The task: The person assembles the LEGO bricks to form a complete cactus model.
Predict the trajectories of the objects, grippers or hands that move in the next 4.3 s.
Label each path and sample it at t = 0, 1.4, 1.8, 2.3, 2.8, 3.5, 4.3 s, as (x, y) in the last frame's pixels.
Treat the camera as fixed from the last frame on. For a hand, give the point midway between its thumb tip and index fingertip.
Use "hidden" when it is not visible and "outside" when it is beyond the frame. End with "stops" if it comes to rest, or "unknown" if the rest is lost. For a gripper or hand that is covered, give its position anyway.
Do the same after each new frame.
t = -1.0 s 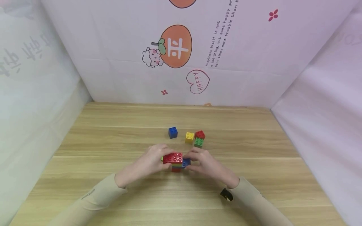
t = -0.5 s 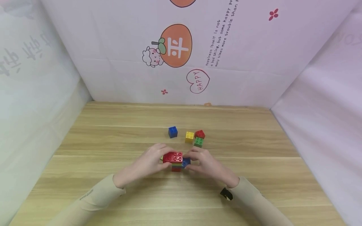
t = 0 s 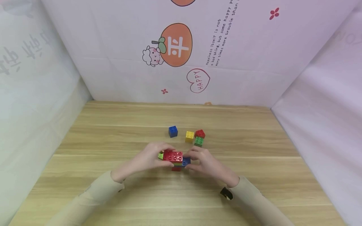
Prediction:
blue square LEGO brick: (173, 131) (173, 132) (173, 131) (173, 131) (170, 129) (166, 135) (161, 143)
left hand: (178, 157) (175, 130) (177, 131) (176, 131) (174, 130) (169, 135) (164, 143)

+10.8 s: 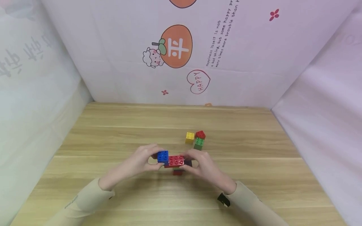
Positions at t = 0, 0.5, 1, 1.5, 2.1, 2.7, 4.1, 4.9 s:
partly built LEGO cactus with long red brick: (176, 164) (176, 164) (176, 164) (176, 163) (176, 164) (171, 166) (165, 170) (166, 170)
blue square LEGO brick: (163, 157) (163, 157) (163, 157) (163, 157) (162, 157) (157, 160) (150, 163) (152, 163)
left hand: (169, 160) (169, 160) (172, 162) (178, 164) (178, 162) (173, 165) (167, 169) (168, 169)
right hand: (183, 162) (183, 162) (183, 162) (183, 162) (184, 163) (184, 153) (168, 157) (169, 154)

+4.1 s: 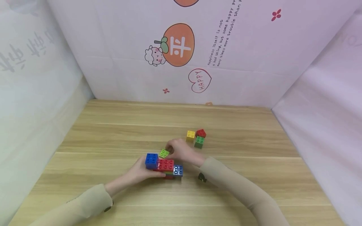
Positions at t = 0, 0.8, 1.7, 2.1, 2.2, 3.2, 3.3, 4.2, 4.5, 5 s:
partly built LEGO cactus with long red brick: (166, 168) (167, 168) (169, 155) stops
blue square LEGO brick: (152, 161) (153, 160) (156, 148) stops
lime green square LEGO brick: (164, 154) (166, 151) (182, 144) (187, 147) (187, 148) (185, 154) stops
left hand: (168, 167) (169, 167) (171, 156) stops
right hand: (169, 155) (170, 152) (186, 146) (191, 149) (191, 149) (187, 155) stops

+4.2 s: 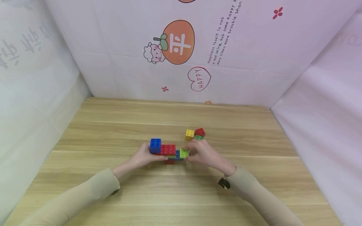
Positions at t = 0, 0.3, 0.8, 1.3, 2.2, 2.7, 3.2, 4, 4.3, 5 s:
right hand: (187, 155) (187, 155) (187, 155) (193, 153) (206, 141) (206, 142) stops

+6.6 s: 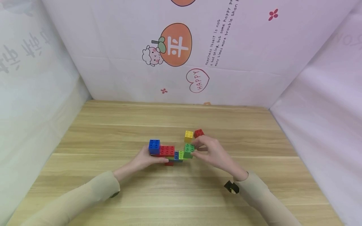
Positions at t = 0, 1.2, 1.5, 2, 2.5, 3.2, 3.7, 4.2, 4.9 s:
right hand: (195, 151) (194, 152) (194, 153) (193, 152) (193, 151) (195, 148) (205, 138) (206, 133) (204, 134)

